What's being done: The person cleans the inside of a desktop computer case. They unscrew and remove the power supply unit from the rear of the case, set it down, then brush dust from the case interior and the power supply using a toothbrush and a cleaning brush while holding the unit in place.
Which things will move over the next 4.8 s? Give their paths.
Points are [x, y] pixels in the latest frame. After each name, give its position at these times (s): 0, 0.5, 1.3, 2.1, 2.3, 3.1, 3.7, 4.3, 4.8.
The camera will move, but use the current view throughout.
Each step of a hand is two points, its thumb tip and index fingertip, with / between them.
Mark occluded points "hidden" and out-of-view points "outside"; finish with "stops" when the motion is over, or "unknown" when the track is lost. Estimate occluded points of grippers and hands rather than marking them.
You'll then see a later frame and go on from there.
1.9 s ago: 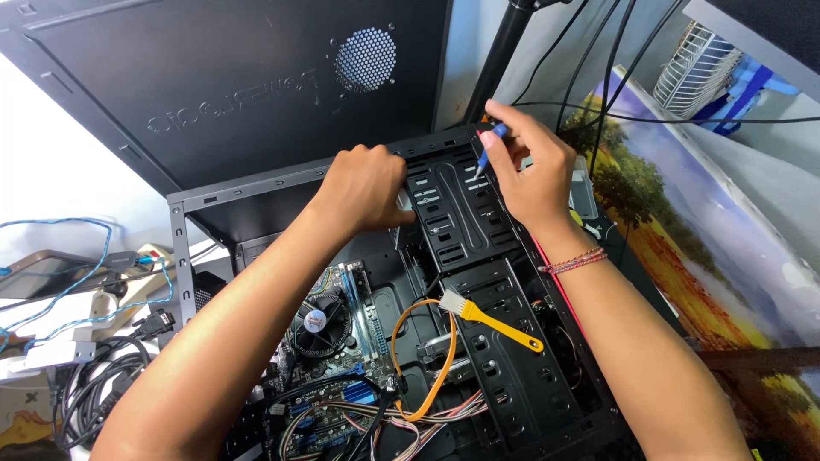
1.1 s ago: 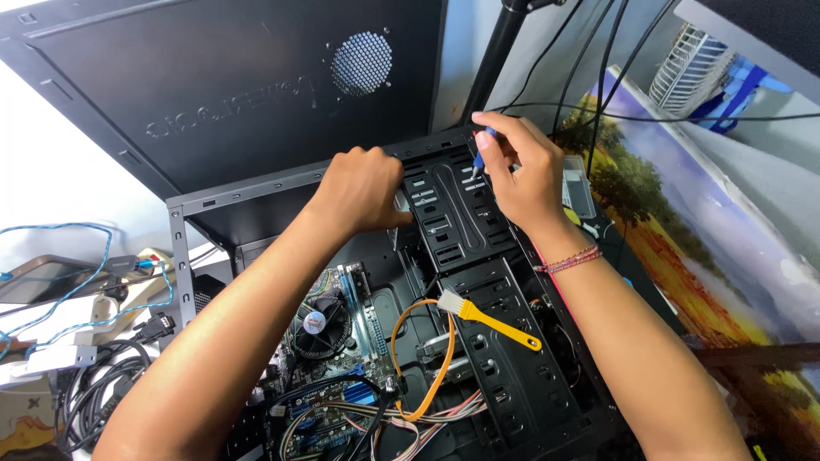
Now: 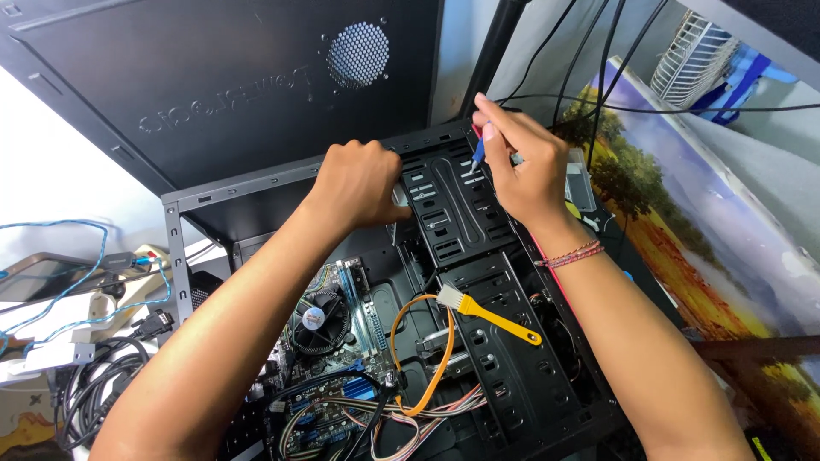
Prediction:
left hand: [399, 212]/[374, 189] [402, 216]/[375, 189] [403, 214]/[375, 189] [412, 212]/[387, 178] [441, 225]/[428, 162] [448, 225]/[456, 181] stops
right hand: [486, 125]/[481, 95] [489, 128]/[478, 96] [477, 133]/[477, 102] [490, 127]/[480, 96] [476, 131]/[475, 107] [482, 129]/[482, 102] [474, 136]/[475, 109] [476, 133]/[474, 110] [494, 129]/[481, 102]

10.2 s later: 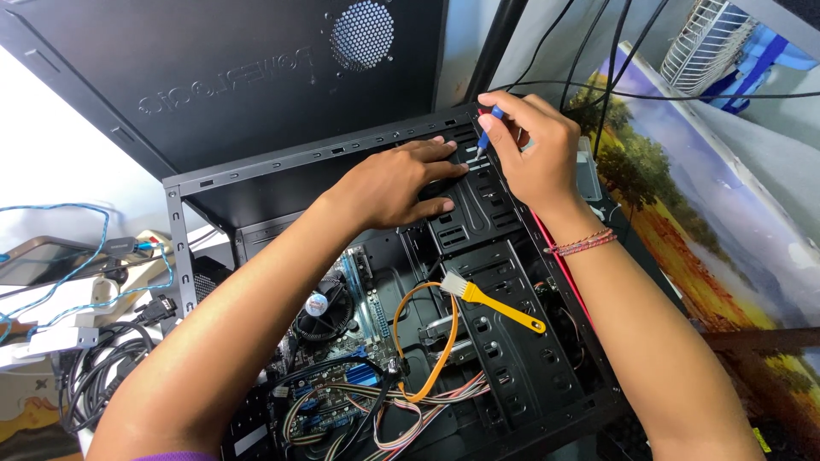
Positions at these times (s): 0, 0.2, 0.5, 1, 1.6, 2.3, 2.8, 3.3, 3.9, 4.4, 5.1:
blue screwdriver: [484, 137] [486, 135] [485, 136] [487, 136] [493, 124] [474, 136] [471, 144] [453, 166] [452, 183] [467, 192] [459, 176]
orange SATA cable: [455, 324] [455, 324] [455, 324] [455, 324] [455, 324] [455, 324] [455, 324] [455, 324] [455, 324] [455, 324] [402, 309]
left hand: [451, 209]/[460, 166] [450, 210]/[461, 165] [450, 210]/[461, 166] [451, 210]/[461, 165] [451, 207]/[458, 164] [411, 205]/[391, 176] [408, 202]/[394, 168] [434, 195]/[413, 148] [429, 194]/[404, 160] [475, 249]/[444, 229] [401, 316]/[373, 310]
right hand: [484, 117]/[485, 96] [483, 115]/[486, 98] [483, 116]/[484, 99] [485, 115]/[487, 98] [480, 125]/[487, 87] [464, 142]/[463, 96] [459, 156]/[463, 112] [444, 173]/[452, 155] [443, 193]/[447, 173] [447, 200]/[443, 175] [455, 184]/[443, 167]

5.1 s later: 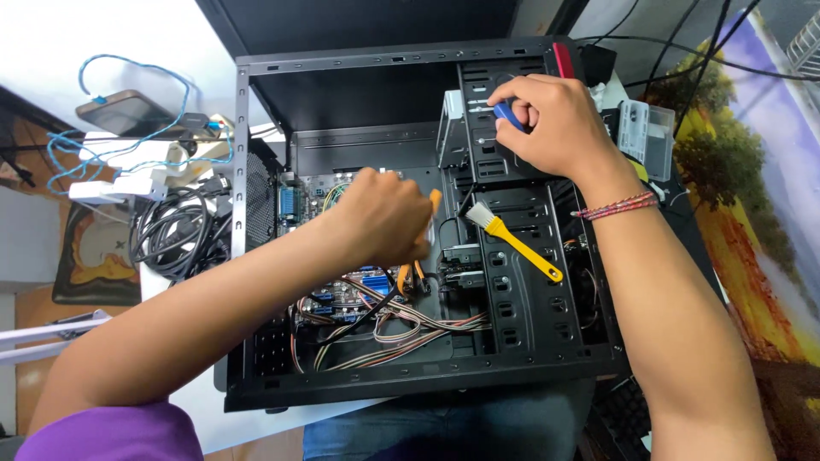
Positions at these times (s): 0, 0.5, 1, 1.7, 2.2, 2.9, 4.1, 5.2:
blue screwdriver: [509, 117] [499, 125] [499, 124] [496, 124] [495, 125] [498, 128] hidden [694, 268]
orange SATA cable: [416, 237] [382, 237] [364, 263] [349, 249] [322, 259] [313, 284] [384, 224] [384, 224]
left hand: [413, 240]/[390, 227] [388, 223]/[380, 212] [383, 253]/[353, 248] [369, 281]/[342, 235] [342, 245]/[354, 197] [309, 263]/[342, 247] [483, 137]/[485, 119] [652, 259]/[681, 244]
right hand: [502, 124]/[495, 103] [492, 131]/[482, 113] [488, 131]/[480, 113] [491, 131]/[478, 114] [489, 131]/[489, 107] [498, 131]/[495, 122] [491, 158]/[492, 127] [694, 280]/[689, 247]

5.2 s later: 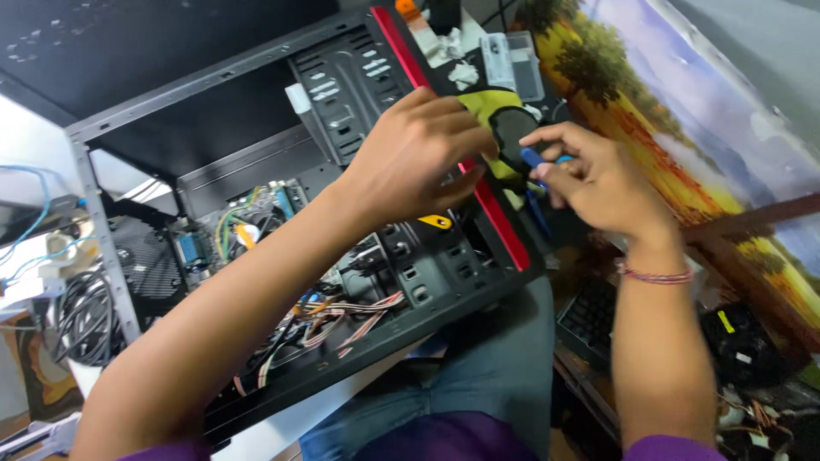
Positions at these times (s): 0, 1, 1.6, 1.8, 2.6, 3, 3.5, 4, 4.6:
blue screwdriver: [534, 163] [543, 190] [552, 202] stops
black power supply unit: [741, 343] [741, 343] [741, 343] [741, 343] [741, 343] [741, 343] [741, 343] [741, 343] [796, 366]
left hand: [471, 176]/[483, 154] [529, 164]/[537, 165] [557, 176]/[566, 163] [566, 182]/[576, 170] [677, 277]/[687, 258] [710, 284]/[723, 276] [717, 320]/[737, 304] [702, 381]/[745, 362] [695, 369]/[742, 342]
right hand: [541, 174]/[527, 144] [533, 208]/[551, 184] [534, 227]/[540, 206] [531, 241]/[536, 215] [654, 287]/[661, 298] [755, 337]/[743, 347] outside [767, 380]/outside [805, 385]/outside

